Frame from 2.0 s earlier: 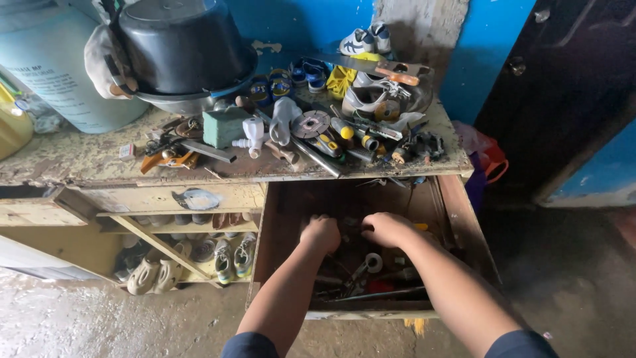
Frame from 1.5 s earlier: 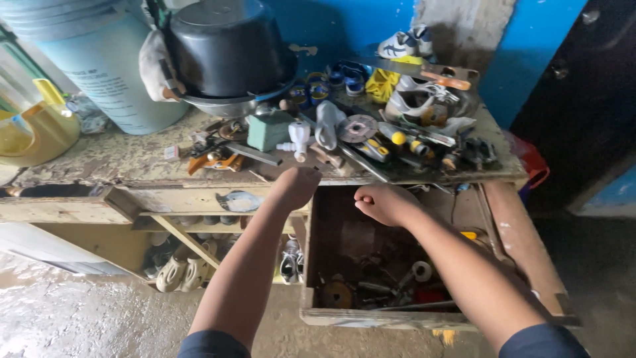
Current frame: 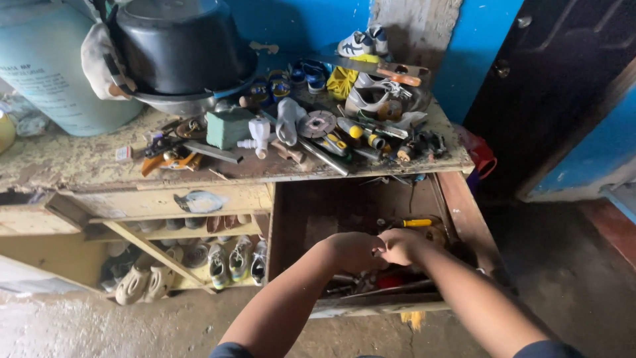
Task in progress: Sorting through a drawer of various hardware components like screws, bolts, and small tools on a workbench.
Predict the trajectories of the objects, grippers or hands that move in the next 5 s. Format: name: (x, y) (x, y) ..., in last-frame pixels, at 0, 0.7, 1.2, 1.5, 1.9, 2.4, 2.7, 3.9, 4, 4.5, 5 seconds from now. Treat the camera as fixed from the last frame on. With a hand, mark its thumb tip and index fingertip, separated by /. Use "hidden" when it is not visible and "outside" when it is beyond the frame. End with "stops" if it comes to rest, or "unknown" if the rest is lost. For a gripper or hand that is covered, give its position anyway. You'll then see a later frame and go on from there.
yellow-handled screwdriver: (417, 223) (416, 224) (416, 225) (403, 209) (398, 201) (399, 194) (423, 171) (423, 140) stops
left hand: (386, 261)/(383, 250) (369, 255)/(367, 239) (368, 249)/(365, 242) (366, 244)/(362, 232) (365, 242)/(362, 236) (366, 228)/(363, 221) (370, 228)/(365, 223) (368, 211)/(369, 207) (367, 211)/(368, 207) (374, 213)/(366, 199) (370, 209)/(363, 203)
right hand: (378, 254)/(375, 253) (403, 236)/(393, 225) (437, 226)/(427, 229) (411, 215)/(410, 207) (404, 208)/(404, 202) (402, 200)/(402, 194) (424, 177)/(426, 172) (381, 213)/(373, 198) (378, 214)/(375, 198) (380, 205)/(381, 191) (381, 206)/(380, 197)

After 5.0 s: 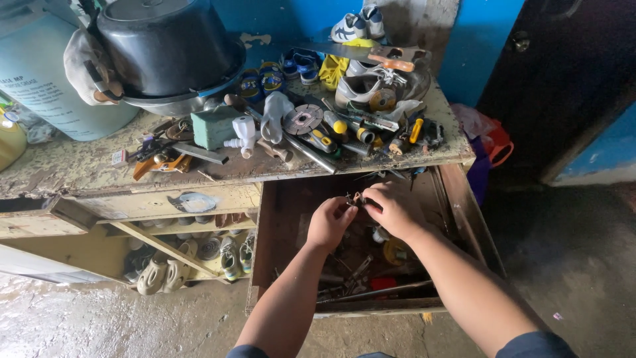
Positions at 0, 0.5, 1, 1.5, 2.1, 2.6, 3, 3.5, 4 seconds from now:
small bunch of metal screws and wire: (356, 200) (353, 194) (358, 197) (359, 198) (351, 192) (303, 177) (207, 155) (140, 121) hidden
left hand: (354, 209)/(348, 202) (344, 201)/(343, 197) (351, 203)/(353, 198) (351, 202)/(354, 202) (343, 198)/(344, 192) (290, 179)/(293, 177) (201, 158)/(202, 155) (148, 135)/(147, 125) (179, 142)/(167, 125)
right hand: (368, 205)/(364, 196) (363, 208)/(364, 195) (374, 188)/(370, 190) (371, 190)/(370, 193) (361, 202)/(361, 186) (316, 182)/(316, 164) (247, 183)/(252, 164) (238, 176)/(243, 164) (251, 181)/(255, 169)

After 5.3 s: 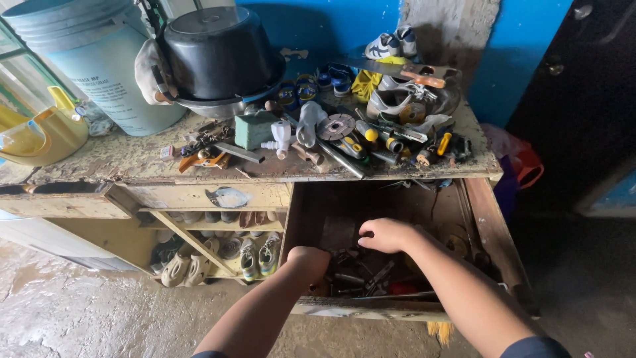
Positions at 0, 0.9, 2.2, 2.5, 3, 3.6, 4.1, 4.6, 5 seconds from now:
reddish-brown sanding disc: (318, 286) (353, 207) (334, 201) (350, 208) (359, 215) (360, 209) (362, 210) (351, 210) (354, 210)
left hand: (320, 277)/(316, 272) (343, 213)/(332, 201) (314, 197)/(348, 200) (339, 204)/(357, 222) (358, 212)/(357, 230) (358, 213)/(358, 229) (363, 218)/(361, 226) (338, 200)/(359, 216) (339, 199)/(354, 214)
right hand: (360, 239)/(360, 235) (365, 211)/(365, 207) (371, 198)/(368, 201) (372, 197)/(369, 204) (373, 200)/(369, 202) (372, 200)/(367, 200) (372, 200)/(369, 199) (364, 204)/(362, 199) (365, 206)/(367, 202)

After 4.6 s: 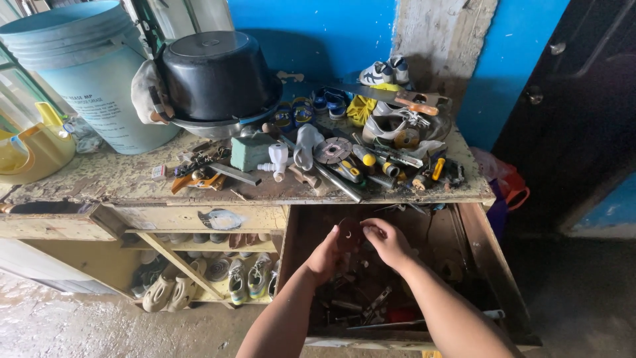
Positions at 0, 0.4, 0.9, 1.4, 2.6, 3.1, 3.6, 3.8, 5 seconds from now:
reddish-brown sanding disc: (349, 234) (351, 234) (350, 188) (296, 171) (219, 151) stops
white plastic pipe fitting: hidden hidden (399, 266) (399, 266) (399, 266) (395, 267) (380, 234) (377, 233) (371, 222)
left hand: (338, 225)/(357, 241) (337, 223)/(352, 238) (324, 187)/(333, 189) (276, 183)/(279, 184) (287, 180)/(277, 164) (380, 256)/(374, 246) (384, 255)/(376, 225) (383, 244)/(376, 225) (367, 230)/(363, 226)
right hand: (362, 229)/(360, 224) (363, 230)/(364, 226) (367, 187)/(368, 182) (331, 179)/(333, 176) (386, 209)/(386, 207) (392, 269)/(391, 260) (384, 234)/(380, 222) (383, 231)/(379, 220) (380, 228)/(381, 223)

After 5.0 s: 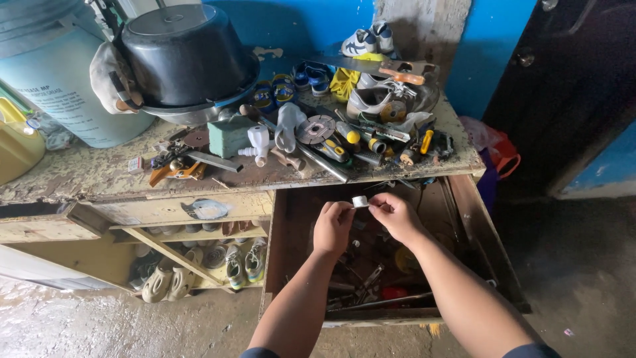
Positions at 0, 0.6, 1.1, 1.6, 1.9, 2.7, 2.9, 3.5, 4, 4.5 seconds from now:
white plastic pipe fitting: (360, 202) (364, 203) (317, 172) (298, 113) (324, 121) stops
yellow cutting disc: (405, 260) (405, 260) (405, 260) (405, 260) (405, 260) (405, 260) (406, 261) (382, 197) (374, 196) (399, 130)
left hand: (355, 211)/(350, 207) (360, 216)/(360, 214) (317, 186)/(315, 185) (300, 126)/(298, 127) (322, 138)/(321, 139) (373, 244)/(373, 246) (375, 243)/(374, 244) (361, 210)/(359, 204) (363, 209)/(361, 207) (361, 210)/(355, 201)
right hand: (368, 207)/(369, 202) (366, 207)/(366, 194) (372, 200)/(373, 192) (371, 204)/(370, 199) (376, 205)/(374, 201) (419, 245)/(412, 246) (412, 243)/(398, 237) (401, 199)/(401, 197) (393, 198)/(393, 197) (409, 141)/(412, 140)

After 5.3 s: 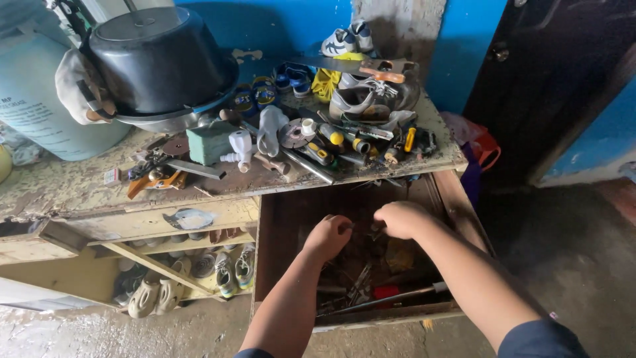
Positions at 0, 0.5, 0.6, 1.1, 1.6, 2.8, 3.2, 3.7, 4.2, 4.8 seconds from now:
short metal bolt: hidden hidden hidden (398, 169) (422, 144) hidden hidden hidden hidden hidden
worn yellow grinding disc: (434, 237) (434, 237) (434, 237) (434, 237) (434, 237) hidden (424, 233) (376, 222) (346, 215) (347, 215)
left hand: (350, 231)/(349, 223) (349, 233)/(349, 225) (349, 229)/(349, 222) (347, 225)/(346, 219) (345, 227)/(345, 222) (354, 237)/(353, 230) (354, 236)/(356, 231) (379, 241)/(372, 198) (360, 231)/(337, 197) (362, 230)/(339, 196)
right hand: (383, 230)/(381, 228) (388, 225)/(386, 228) (384, 223)/(387, 228) (402, 179)/(400, 174) (426, 149)/(428, 151) (432, 239)/(423, 229) (421, 228)/(418, 231) (372, 212)/(370, 209) (406, 244)/(407, 241) (386, 230)/(385, 227)

